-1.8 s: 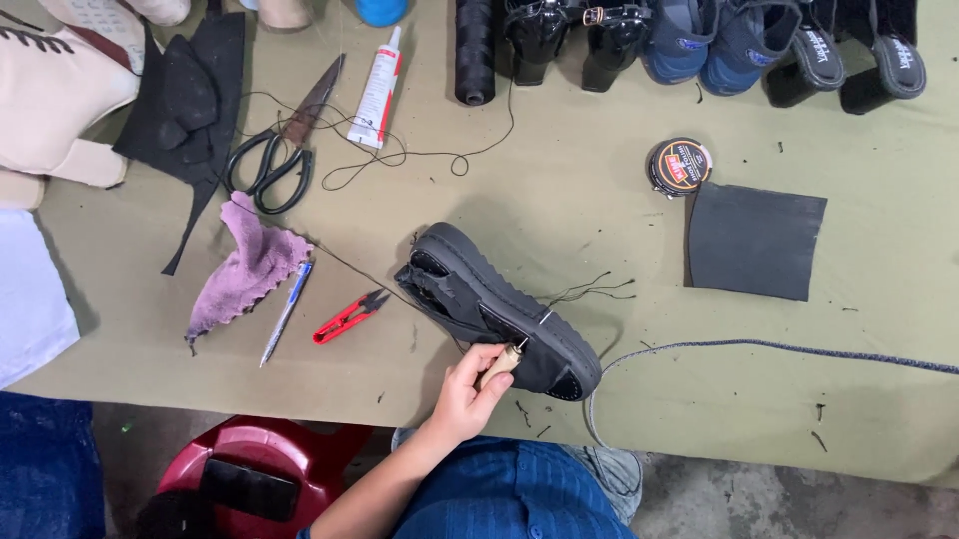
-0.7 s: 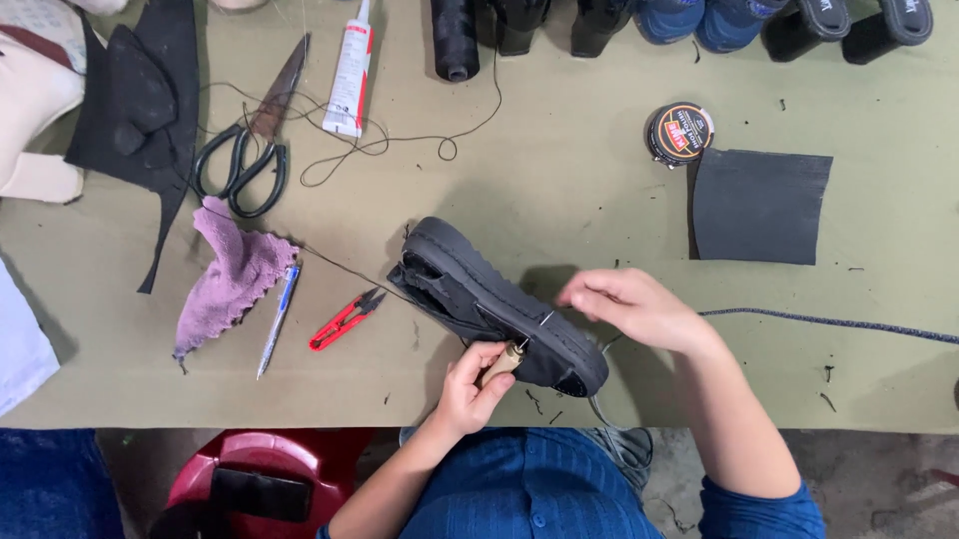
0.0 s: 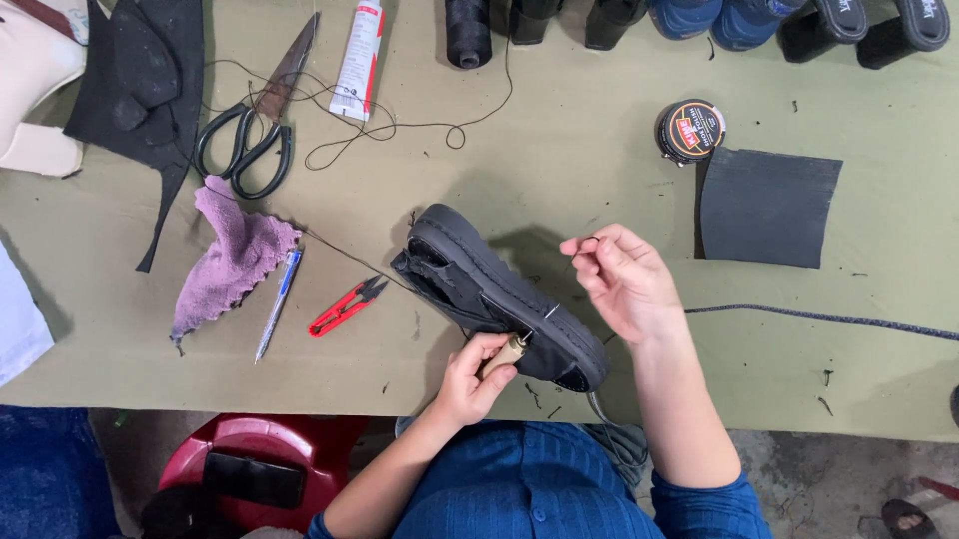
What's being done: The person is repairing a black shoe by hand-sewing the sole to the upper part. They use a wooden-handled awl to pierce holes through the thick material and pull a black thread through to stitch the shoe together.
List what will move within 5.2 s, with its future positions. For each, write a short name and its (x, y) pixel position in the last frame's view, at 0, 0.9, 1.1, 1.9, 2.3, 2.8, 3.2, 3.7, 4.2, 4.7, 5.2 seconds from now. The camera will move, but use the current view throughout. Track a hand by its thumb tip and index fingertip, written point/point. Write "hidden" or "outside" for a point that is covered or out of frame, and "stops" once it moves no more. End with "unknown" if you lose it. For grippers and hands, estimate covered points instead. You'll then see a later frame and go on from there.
short black thread: (586, 244) (566, 260) (570, 276) (569, 299) (565, 299) (566, 303) (564, 301) (569, 284) (571, 281) (567, 288) hidden
left hand: (512, 367)/(510, 341) (512, 366)/(510, 342) (512, 367)/(510, 343) (513, 366)/(510, 343) (514, 366)/(512, 343) (515, 365)/(517, 340) (509, 360)/(518, 342) (519, 348)/(525, 330) (510, 352)/(521, 333) (507, 363)/(517, 344) (511, 368)/(518, 352)
right hand: (599, 242)/(588, 246) (569, 271)/(573, 253) (576, 279)/(571, 273) (565, 299)/(570, 308) (564, 300)/(566, 304) (573, 307)/(568, 305) (591, 309)/(570, 308) (564, 340)/(574, 292) (560, 326)/(571, 293) (558, 331)/(572, 299) (564, 329)/(576, 304)

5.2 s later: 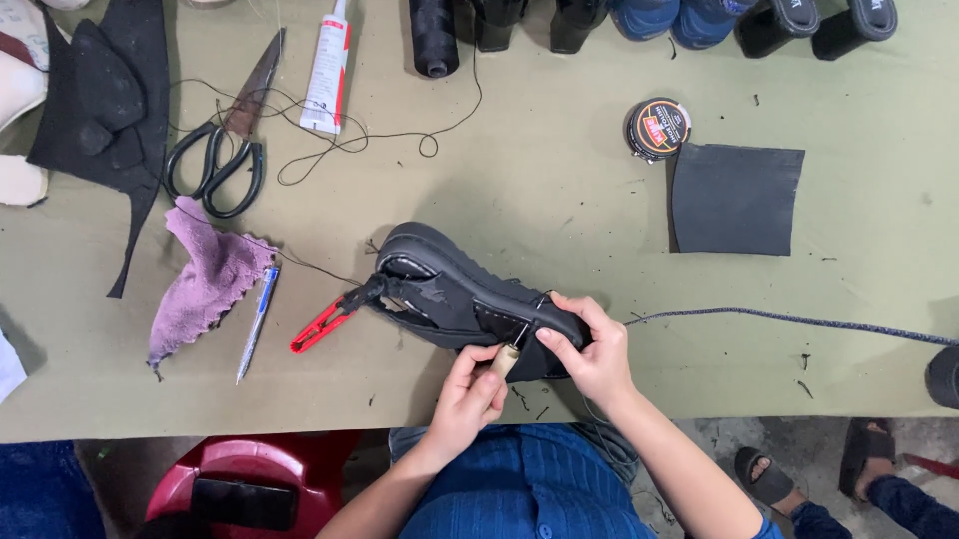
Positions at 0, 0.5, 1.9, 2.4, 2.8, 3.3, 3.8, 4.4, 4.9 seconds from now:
black sandal: (478, 299) (479, 299) (472, 290) (461, 299) (461, 299) (455, 298) (449, 300) (458, 290) (457, 294)
wooden-handled awl: (506, 356) (503, 364) (501, 368) (492, 380) (485, 383) (480, 384) stops
left hand: (494, 374)/(501, 357) (493, 386)/(496, 361) (484, 383)/(499, 370) (479, 397)/(487, 382) (470, 403)/(476, 384) (470, 403)/(476, 384) (456, 402)/(472, 394) (457, 407)/(469, 392) (464, 409)/(465, 378)
right hand: (544, 331)/(554, 306) (544, 334)/(553, 308) (540, 324)/(550, 289) (531, 332)/(537, 298) (526, 338)/(538, 305) (522, 335)/(532, 300) (519, 336)/(522, 303) (526, 325)/(530, 292) (523, 330)/(529, 295)

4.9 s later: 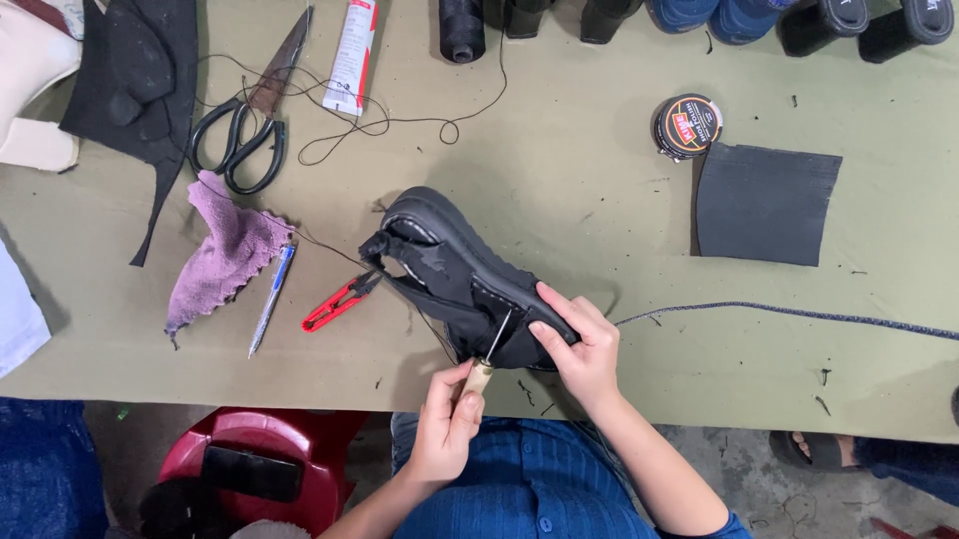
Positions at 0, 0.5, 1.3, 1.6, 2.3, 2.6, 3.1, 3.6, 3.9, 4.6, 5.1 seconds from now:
wooden-handled awl: (481, 373) (470, 374) (485, 388) (487, 385) (489, 384) (485, 388) (484, 389) (484, 388) (479, 387) (469, 345) (478, 368)
left hand: (471, 398)/(474, 368) (466, 399)/(464, 356) (483, 409)/(482, 377) (487, 404)/(487, 374) (490, 404)/(491, 375) (485, 408)/(485, 380) (484, 410)/(485, 380) (484, 409)/(485, 379) (478, 407)/(477, 378) (470, 371)/(465, 325) (470, 386)/(478, 347)
right hand: (535, 324)/(543, 289) (535, 335)/(547, 300) (545, 342)/(574, 297) (544, 342)/(575, 299) (543, 346)/(571, 304) (542, 348)/(571, 305) (541, 348)/(569, 306) (540, 349)/(567, 307) (542, 343)/(568, 302) (528, 314)/(526, 288) (531, 335)/(535, 308)

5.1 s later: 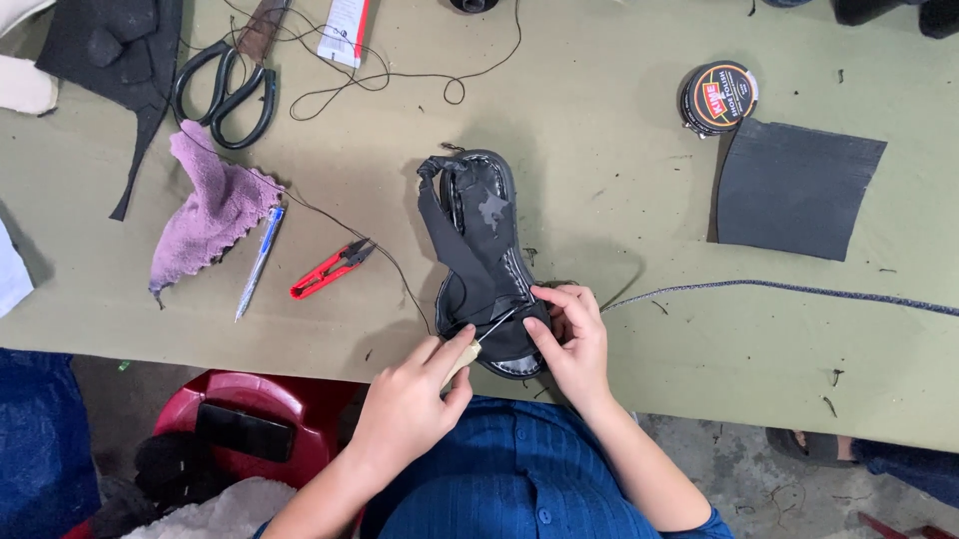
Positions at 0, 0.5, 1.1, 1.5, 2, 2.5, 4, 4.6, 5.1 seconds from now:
left hand: (460, 368)/(471, 329) (461, 373)/(473, 330) (466, 370)/(471, 329) (469, 365)/(473, 323) (467, 369)/(471, 326) (472, 367)/(476, 325) (478, 383)/(473, 336) (476, 386)/(469, 339) (457, 379)/(459, 331)
right hand: (529, 318)/(534, 290) (530, 318)/(532, 297) (529, 320)/(529, 300) (522, 306)/(526, 297) (528, 298)/(528, 297) (529, 299)/(529, 296) (526, 299)/(521, 298) (526, 298)/(522, 297) (519, 301)/(518, 298)

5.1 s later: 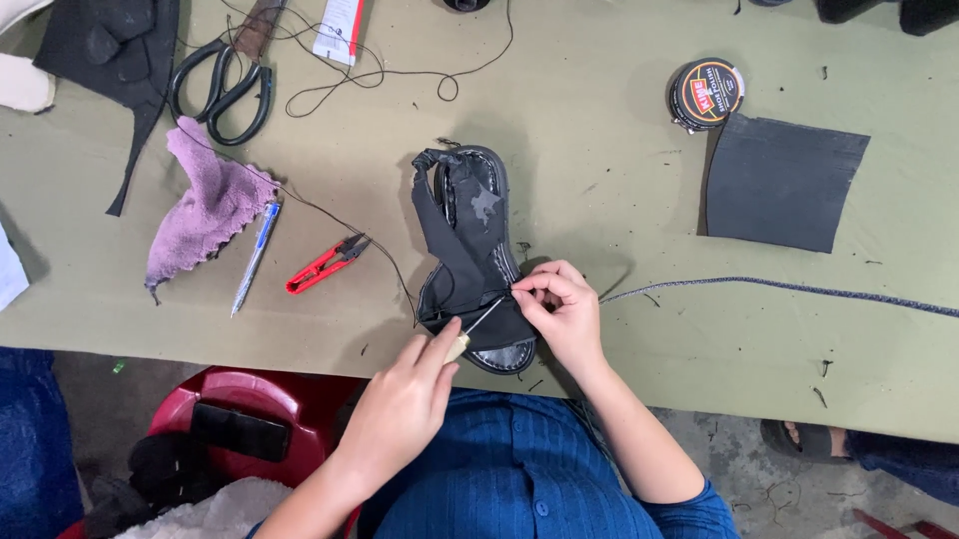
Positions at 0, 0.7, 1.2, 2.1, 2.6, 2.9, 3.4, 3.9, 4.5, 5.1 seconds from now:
wooden-handled awl: (458, 341) (461, 340) (457, 342) (447, 337) (462, 341) (462, 341) (459, 333) (463, 320) (444, 327) (451, 288)
left hand: (454, 368)/(456, 321) (453, 362)/(458, 320) (452, 364)/(455, 324) (440, 359)/(446, 319) (453, 360)/(460, 324) (453, 360)/(461, 324) (459, 350)/(450, 304) (445, 349)/(446, 309) (418, 358)/(428, 317) (454, 322)/(441, 294)
right hand: (515, 293)/(514, 289) (515, 295)/(509, 289) (511, 296)/(509, 295) (513, 321)/(518, 289) (516, 322)/(515, 314) stops

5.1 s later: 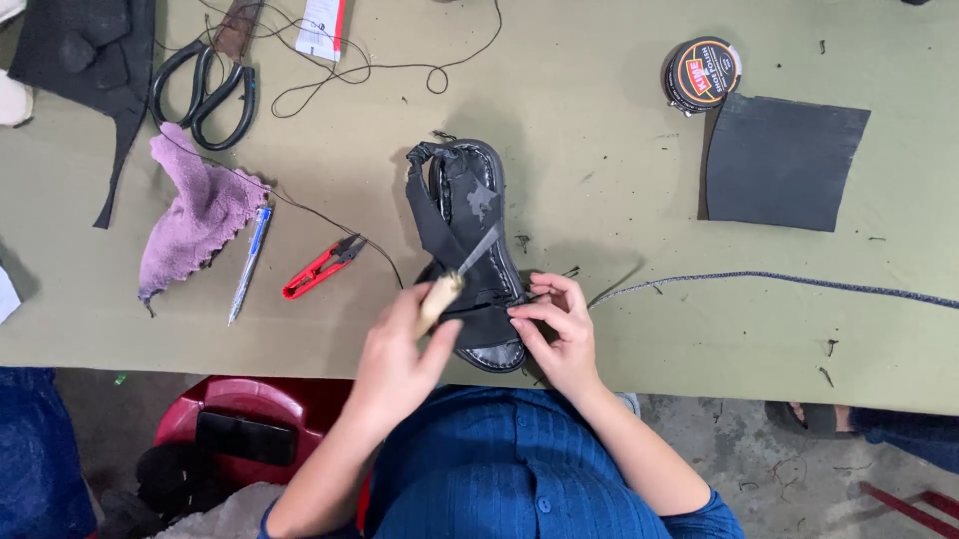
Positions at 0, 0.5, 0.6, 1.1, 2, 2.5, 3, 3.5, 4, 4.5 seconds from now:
wooden-handled awl: (447, 287) (515, 296) (514, 296) (480, 236) (480, 370) (479, 365) (477, 368) (452, 324) (509, 283) (504, 276)
left hand: (452, 322)/(437, 294) (493, 304)/(501, 287) (492, 301)/(495, 290) (490, 262)/(478, 248) (479, 389)/(481, 404) (475, 379)/(492, 392) (477, 386)/(477, 403) (462, 330)/(457, 321) (495, 298)/(492, 289) (494, 293)/(489, 285)

